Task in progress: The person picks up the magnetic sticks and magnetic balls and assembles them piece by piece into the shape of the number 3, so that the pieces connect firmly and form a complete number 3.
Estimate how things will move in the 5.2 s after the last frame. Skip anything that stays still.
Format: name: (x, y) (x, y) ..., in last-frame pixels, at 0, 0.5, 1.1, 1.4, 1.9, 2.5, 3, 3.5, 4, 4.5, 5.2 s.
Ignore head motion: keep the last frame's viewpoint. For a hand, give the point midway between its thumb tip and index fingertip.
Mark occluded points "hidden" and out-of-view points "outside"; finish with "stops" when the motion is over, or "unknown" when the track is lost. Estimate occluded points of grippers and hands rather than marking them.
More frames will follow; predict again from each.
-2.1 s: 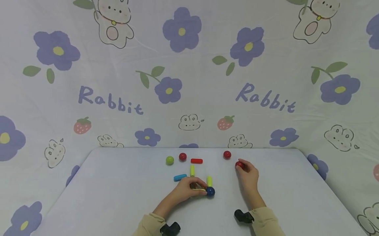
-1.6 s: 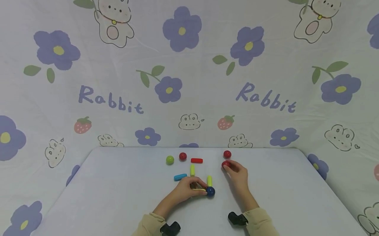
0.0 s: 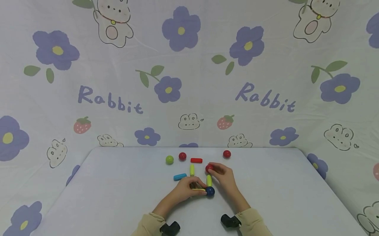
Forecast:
blue magnetic stick: (180, 177) (180, 177) (180, 177) (180, 177) (180, 177) (180, 177) (180, 177) (186, 171) (186, 172) (186, 171) (202, 153)
right hand: (210, 162) (209, 163) (209, 163) (207, 159) (198, 157) (190, 161) (188, 164) (192, 162) (191, 166) (192, 164) (205, 151)

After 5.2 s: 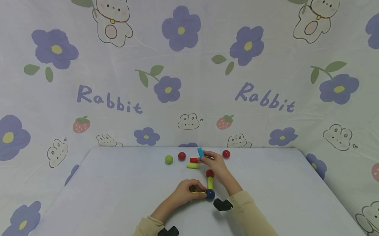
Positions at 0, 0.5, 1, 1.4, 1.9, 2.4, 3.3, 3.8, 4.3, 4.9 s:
blue magnetic stick: (201, 153) (209, 157) (211, 161) (210, 162) stops
left hand: (208, 186) (208, 185) (208, 185) (208, 185) (208, 185) (209, 185) (208, 185) (209, 184) (210, 177) (211, 179)
right hand: (204, 151) (211, 154) (213, 157) (212, 158) (212, 159) (212, 157) (211, 157) (209, 157) (210, 157) (217, 153)

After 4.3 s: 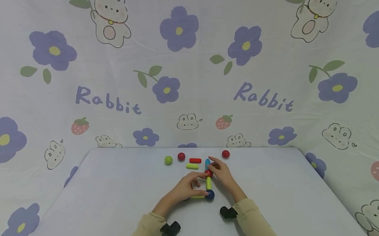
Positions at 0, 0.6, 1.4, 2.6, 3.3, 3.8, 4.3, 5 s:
red magnetic ball: (226, 154) (226, 154) (225, 155) (216, 155) (210, 155) (209, 155) (208, 156) (206, 157)
right hand: (210, 157) (216, 154) (224, 151) (217, 151) (213, 151) (211, 151) (210, 151) (208, 153)

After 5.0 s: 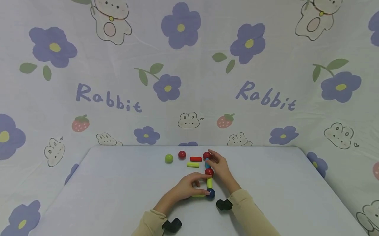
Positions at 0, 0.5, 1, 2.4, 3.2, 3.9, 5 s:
left hand: (211, 178) (211, 179) (204, 165) (199, 153) stops

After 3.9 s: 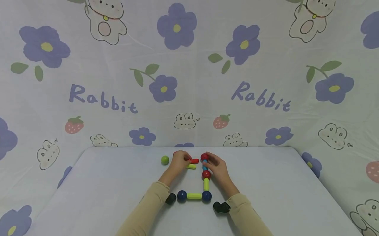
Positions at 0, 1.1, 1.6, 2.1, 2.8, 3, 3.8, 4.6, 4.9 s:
left hand: (194, 157) (196, 155) (196, 153) (196, 151) (190, 148) (189, 149) (186, 151) (191, 152) (190, 153)

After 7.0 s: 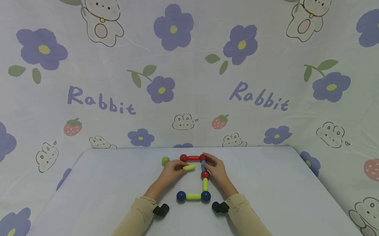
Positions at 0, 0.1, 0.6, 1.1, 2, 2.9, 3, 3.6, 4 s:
yellow-green magnetic stick: (189, 168) (190, 169) (194, 171) stops
left hand: (191, 163) (192, 164) (195, 166) (196, 168) (188, 154) (174, 151) (173, 152) (172, 155) (174, 155)

